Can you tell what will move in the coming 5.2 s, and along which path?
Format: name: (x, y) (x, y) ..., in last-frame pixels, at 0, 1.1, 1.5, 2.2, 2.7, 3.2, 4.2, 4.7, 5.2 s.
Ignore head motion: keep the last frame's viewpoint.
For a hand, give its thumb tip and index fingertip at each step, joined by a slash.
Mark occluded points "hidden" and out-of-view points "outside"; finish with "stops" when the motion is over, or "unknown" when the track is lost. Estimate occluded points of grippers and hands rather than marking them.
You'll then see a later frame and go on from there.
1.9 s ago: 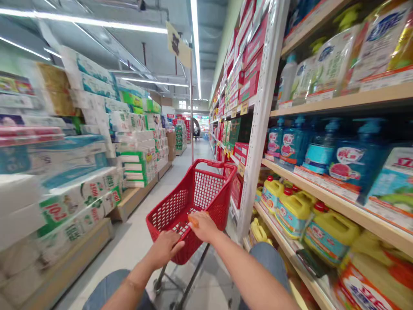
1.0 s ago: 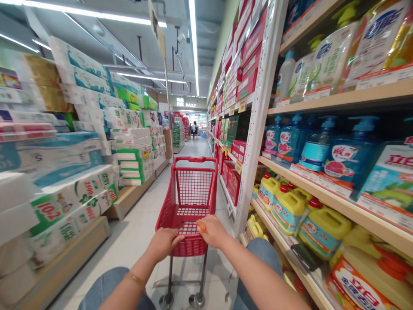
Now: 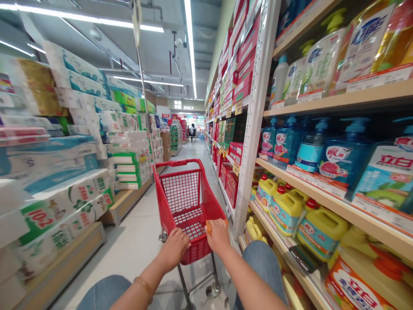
small red shopping cart with flag: (188, 211) (182, 210) (176, 211) (175, 213) (173, 215) (175, 216) (180, 218) (185, 218) (186, 218)
left hand: (190, 241)/(188, 246) (202, 236)/(197, 231) (196, 224)/(190, 223) (185, 218)/(181, 217) (183, 219)/(179, 219) (178, 214)/(171, 216) (178, 212)/(169, 216) (177, 216)/(174, 220) (176, 217)/(175, 215)
right hand: (208, 227)/(207, 224) (203, 231)/(203, 230) (206, 226)/(207, 226) (215, 217)/(217, 219) (218, 216)/(219, 219) (210, 216)/(209, 213) (211, 212)/(211, 209) (208, 211)/(206, 207) (197, 212)/(196, 209)

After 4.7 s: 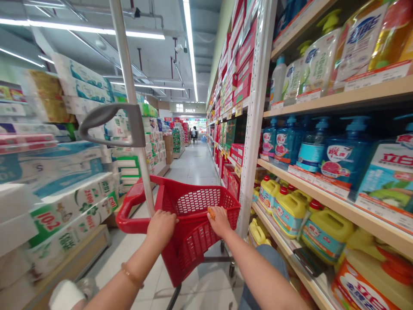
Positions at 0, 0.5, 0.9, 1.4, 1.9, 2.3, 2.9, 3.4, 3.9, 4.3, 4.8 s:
small red shopping cart with flag: (186, 220) (187, 220) (188, 220) (184, 216) (179, 213) (181, 214) (180, 215) (181, 218) (180, 218) (182, 219) (184, 214)
left hand: (178, 218)/(175, 222) (176, 219)/(175, 217) (169, 218)/(160, 230) (172, 213)/(169, 226) (190, 210)/(188, 221) (184, 202)/(180, 204) (175, 204)/(173, 209) (189, 205)/(188, 206) (186, 208)/(182, 210) (182, 209)/(178, 217) (178, 211)/(172, 218)
right hand: (208, 214)/(207, 210) (198, 214)/(197, 211) (192, 212)/(189, 210) (197, 208)/(193, 207) (198, 215)/(204, 200) (199, 212)/(197, 203) (196, 210)/(198, 199) (198, 198)/(202, 197) (194, 199)/(197, 194) (196, 198)/(201, 191) (193, 195)/(198, 190)

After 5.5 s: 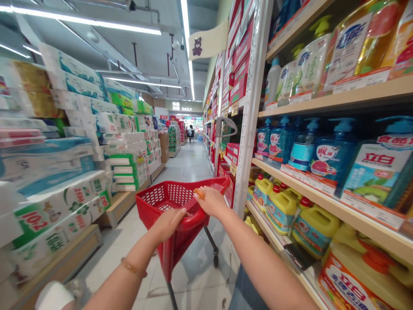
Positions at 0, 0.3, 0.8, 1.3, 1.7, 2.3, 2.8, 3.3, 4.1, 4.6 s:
small red shopping cart with flag: (179, 215) (177, 216) (174, 219) (172, 223) (169, 224) (172, 224) (172, 222) (172, 223) (175, 221) (178, 221)
left hand: (186, 210)/(191, 219) (189, 209)/(192, 211) (187, 209)/(185, 217) (178, 210)/(178, 219) (177, 214)/(178, 219) (172, 227)/(169, 233) (174, 234)/(172, 241) (175, 248)/(175, 250) (168, 250)/(164, 260) (177, 246)/(168, 260)
right hand: (195, 195)/(196, 192) (193, 204)/(192, 201) (193, 215)/(197, 212) (198, 212)/(199, 207) (189, 217)/(189, 209) (187, 215)/(189, 205) (178, 225)/(180, 213) (178, 233)/(177, 224) (186, 251)/(185, 237) (189, 253)/(189, 239)

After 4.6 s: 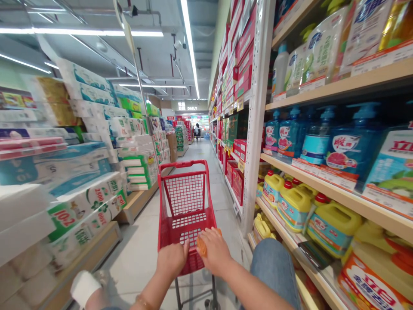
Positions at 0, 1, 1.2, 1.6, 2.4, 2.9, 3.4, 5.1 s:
small red shopping cart with flag: (188, 217) (183, 213) (181, 212) (179, 214) (177, 217) (179, 220) (183, 220) (183, 215)
left hand: (188, 240)/(181, 253) (196, 231)/(194, 240) (190, 221)/(189, 228) (187, 217)/(185, 222) (188, 216)/(183, 221) (189, 218)/(185, 221) (184, 216)/(178, 220) (160, 218)/(160, 231)
right hand: (199, 247)/(199, 234) (208, 238)/(205, 233) (214, 228)/(213, 223) (219, 229)/(217, 225) (203, 226)/(206, 215) (198, 221)/(201, 213) (193, 218)/(195, 209) unknown

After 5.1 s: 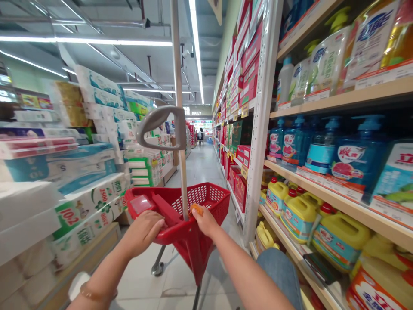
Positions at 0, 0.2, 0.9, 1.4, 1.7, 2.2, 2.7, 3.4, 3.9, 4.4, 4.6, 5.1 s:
small red shopping cart with flag: (187, 220) (184, 221) (177, 218) (182, 218) (191, 216) (199, 216) (201, 218) (202, 220) (198, 218) (195, 220) (194, 220) (191, 223)
left hand: (166, 222)/(165, 235) (164, 219)/(161, 234) (192, 214)/(196, 211) (193, 205)/(191, 205) (191, 206)/(187, 209) (190, 207)/(184, 215) (197, 212)/(189, 223) (207, 218)/(204, 228) (207, 213)/(211, 209) (203, 214)/(204, 210) (198, 213)/(200, 214) (191, 216)/(191, 219)

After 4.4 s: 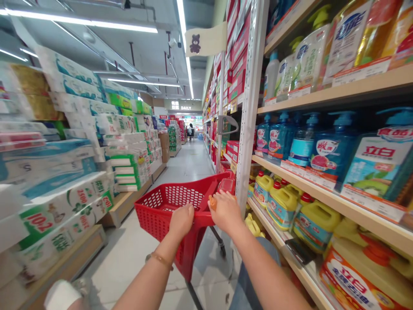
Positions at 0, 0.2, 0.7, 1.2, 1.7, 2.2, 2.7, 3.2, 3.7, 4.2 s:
left hand: (191, 208)/(193, 205) (186, 208)/(189, 209) (179, 212)/(179, 215) (177, 217)/(176, 219) (179, 222)/(177, 224) (177, 229)/(173, 237) (177, 243)/(175, 253) (175, 243)/(169, 255) (176, 238)/(172, 251) (191, 236)/(189, 244)
right hand: (211, 202)/(212, 197) (213, 202)/(212, 200) (215, 201)/(217, 203) (210, 205)/(211, 197) (198, 214)/(198, 205) (188, 221)/(187, 216) (185, 225)/(186, 221) (191, 225)/(191, 223) (197, 238)/(196, 228) (206, 229)/(207, 221)

